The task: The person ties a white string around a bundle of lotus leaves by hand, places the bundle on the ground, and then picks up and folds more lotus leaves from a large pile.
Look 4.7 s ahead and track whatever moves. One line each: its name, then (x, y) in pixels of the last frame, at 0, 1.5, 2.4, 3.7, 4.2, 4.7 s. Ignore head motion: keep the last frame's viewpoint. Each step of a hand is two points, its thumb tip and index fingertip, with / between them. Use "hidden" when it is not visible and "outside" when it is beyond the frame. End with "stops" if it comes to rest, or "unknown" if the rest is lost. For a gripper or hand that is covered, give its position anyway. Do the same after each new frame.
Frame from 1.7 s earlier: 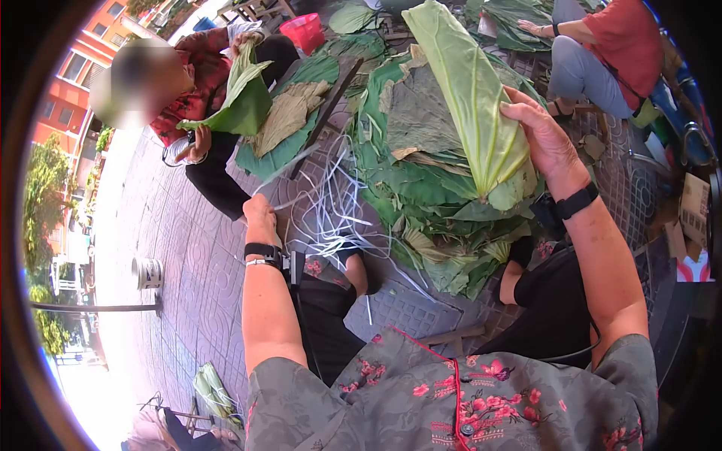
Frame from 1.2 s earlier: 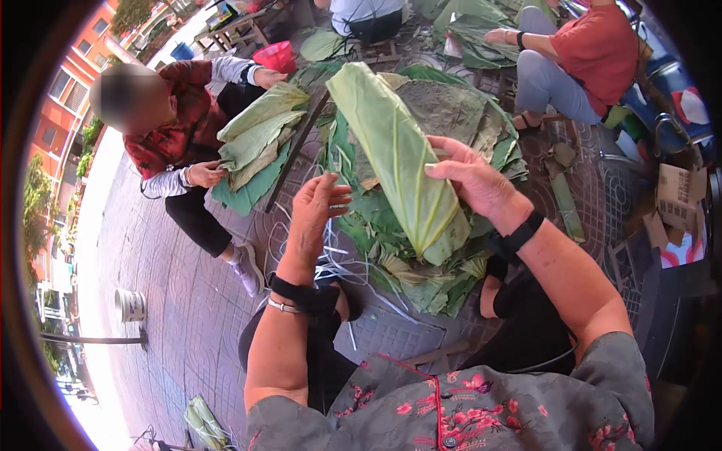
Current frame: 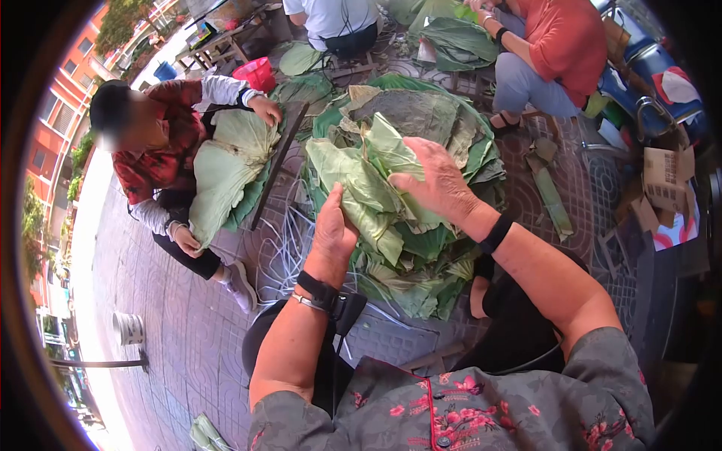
bundle of green lotus leaves: (378, 186) (389, 183) (379, 184) (385, 186) (367, 144) (384, 133)
left hand: (339, 180)/(357, 173) (398, 229)/(357, 195) (396, 221)/(358, 188) (338, 207)/(332, 205) (291, 147)/(289, 134) (317, 147)/(322, 151)
right hand: (398, 177)/(409, 139) (434, 151)/(428, 151) (424, 189)/(406, 166) (430, 160)/(427, 148) (446, 108)/(443, 95) (465, 122)/(468, 120)

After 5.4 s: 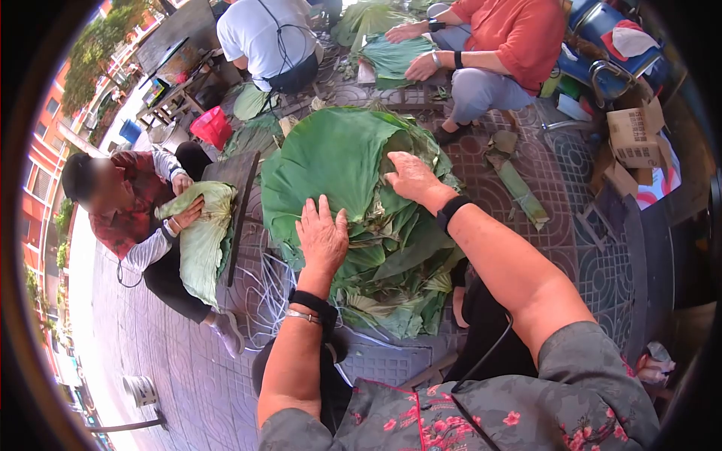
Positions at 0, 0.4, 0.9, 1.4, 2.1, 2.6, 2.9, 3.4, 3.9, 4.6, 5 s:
bundle of green and dried brown lotus leaves: (518, 189) (518, 189) (518, 189) (518, 189) (518, 189) (518, 189) (517, 185) (514, 181) (529, 204) (557, 236) (482, 331)
white plastic string: hidden hidden hidden hidden (526, 196) (526, 196) (520, 189) (517, 183) (530, 205) (552, 250) (456, 379)
left hand: (346, 213)/(321, 198) (362, 218)/(340, 196) (377, 236)/(364, 206) (401, 254)/(402, 242) (420, 304)/(428, 292) (428, 322)/(429, 315) (423, 319)/(425, 312) (421, 316)/(422, 311) (437, 316)/(436, 308) (441, 357)/(443, 343) (427, 354)/(460, 343)
right hand: (388, 177)/(389, 153) (383, 179)/(387, 168) (379, 168)/(384, 150) (446, 128)/(454, 124) (538, 221)/(546, 216) (536, 213)/(533, 220) (536, 215)/(533, 218) (528, 213)/(526, 215) (557, 232)/(558, 232) (591, 247)/(598, 240) (581, 372)/(601, 363)

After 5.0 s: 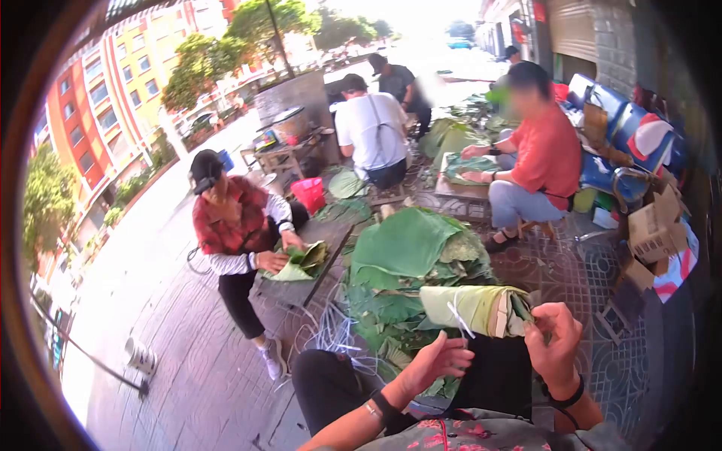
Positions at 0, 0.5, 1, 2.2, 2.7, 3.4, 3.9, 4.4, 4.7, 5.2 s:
bundle of green and dried brown lotus leaves: (476, 310) (380, 319) (403, 299) (412, 322) (414, 322) (411, 316) (412, 318) (418, 317) stops
white plastic string: (458, 315) (384, 332) (410, 338) (417, 336) (419, 340) (423, 336) (417, 355) (413, 344) (375, 326) (320, 317)
left hand: (446, 337)/(467, 343) (375, 329)/(377, 324) (383, 333)/(388, 325) (408, 349)/(397, 349) (411, 354)/(409, 364) (413, 349)/(411, 336) (421, 354)/(416, 352) (392, 347)/(392, 345) (345, 319)/(346, 320) (317, 312)/(313, 312)
right hand: (529, 326)/(538, 314) (467, 348)/(471, 334) (426, 349)/(418, 336) (428, 349)/(421, 339) (429, 346)/(424, 339) (428, 348)/(424, 338) (431, 350)/(428, 343) (440, 341)/(430, 335) (447, 336)/(433, 322) (437, 337)/(428, 320)

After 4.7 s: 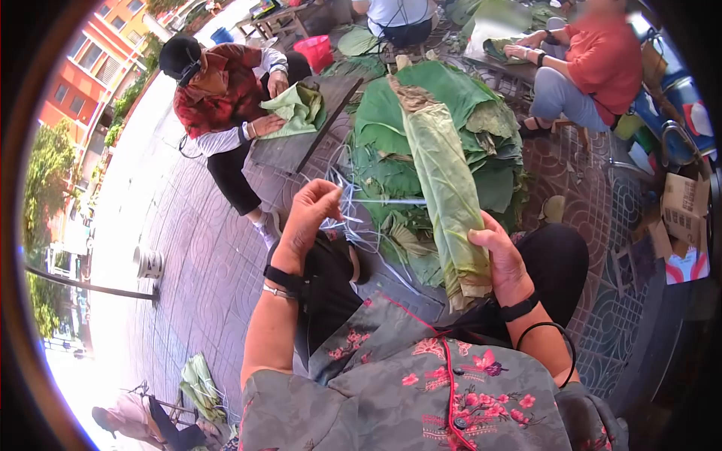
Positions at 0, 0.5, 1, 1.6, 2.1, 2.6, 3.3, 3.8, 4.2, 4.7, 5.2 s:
bundle of green and dried brown lotus leaves: (444, 189) (436, 191) (435, 196) (445, 204) (440, 197) (458, 203) (449, 208) (440, 210) (437, 217) (438, 222) (440, 193)
white plastic string: (378, 202) (313, 186) hidden hidden hidden hidden hidden hidden hidden hidden hidden
left hand: (338, 191)/(339, 193) (308, 181)/(305, 181) (426, 221)/(432, 215) (424, 224)/(407, 199) (391, 210)/(399, 201) (411, 211)/(423, 206) (408, 213)/(415, 204) (404, 223)/(414, 212) (418, 228)/(426, 214) (414, 226)/(419, 208) (366, 199)/(373, 186)
right hand: (473, 234)/(455, 209) (459, 234)/(448, 205) (434, 240)/(458, 201) (467, 214)/(451, 207) (485, 204)/(474, 196) (489, 207)/(470, 197) (502, 199)/(481, 193) (470, 215)/(500, 185) (453, 234)/(462, 208) (465, 230)/(454, 218) (522, 205)/(514, 193)

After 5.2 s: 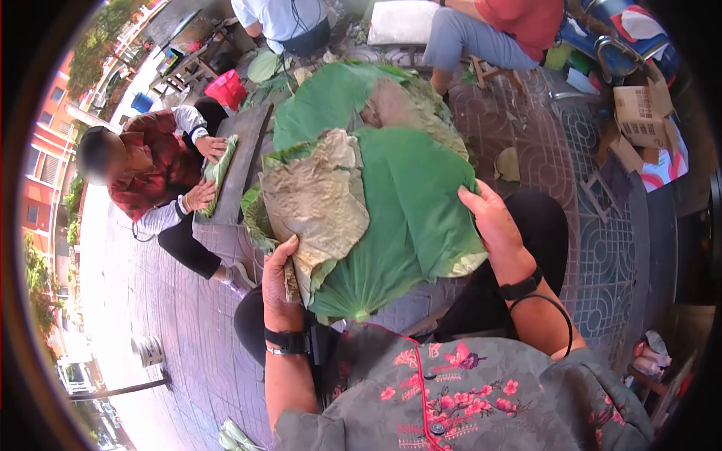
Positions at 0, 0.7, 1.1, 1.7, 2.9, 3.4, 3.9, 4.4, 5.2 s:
bundle of green and dried brown lotus leaves: (367, 209) (358, 124) (355, 129) (351, 128) (342, 130) (345, 127) stops
left hand: (295, 242)/(301, 223) (296, 156)/(287, 151) (332, 151)/(292, 132) (294, 150)/(288, 142) (267, 158)/(272, 156) (283, 147)/(282, 146) (278, 162)/(281, 159) (310, 146)/(283, 138) (367, 159)/(322, 141)
right hand: (461, 189)/(449, 178) (418, 88)/(431, 77) (367, 125)/(372, 99) (348, 116)/(355, 101) (313, 146)/(317, 140) (292, 153)/(281, 145) (349, 126)/(362, 98) (359, 121)/(368, 91) (318, 112)/(321, 82)

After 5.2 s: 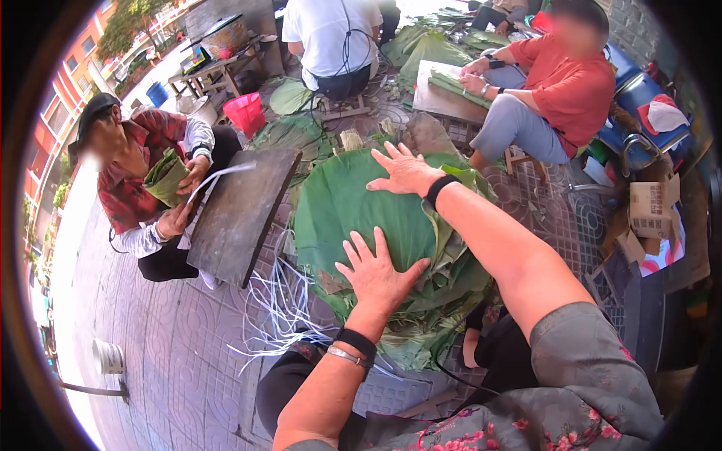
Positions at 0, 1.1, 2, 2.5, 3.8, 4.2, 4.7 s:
left hand: (425, 265)/(372, 230) (426, 269)/(378, 230) (424, 268)/(377, 230) (371, 291)/(336, 264) (282, 397)/(254, 381) stops
right hand: (369, 189)/(375, 150) (424, 211)/(434, 182) (386, 214)/(395, 164) (439, 294)/(446, 275) unknown

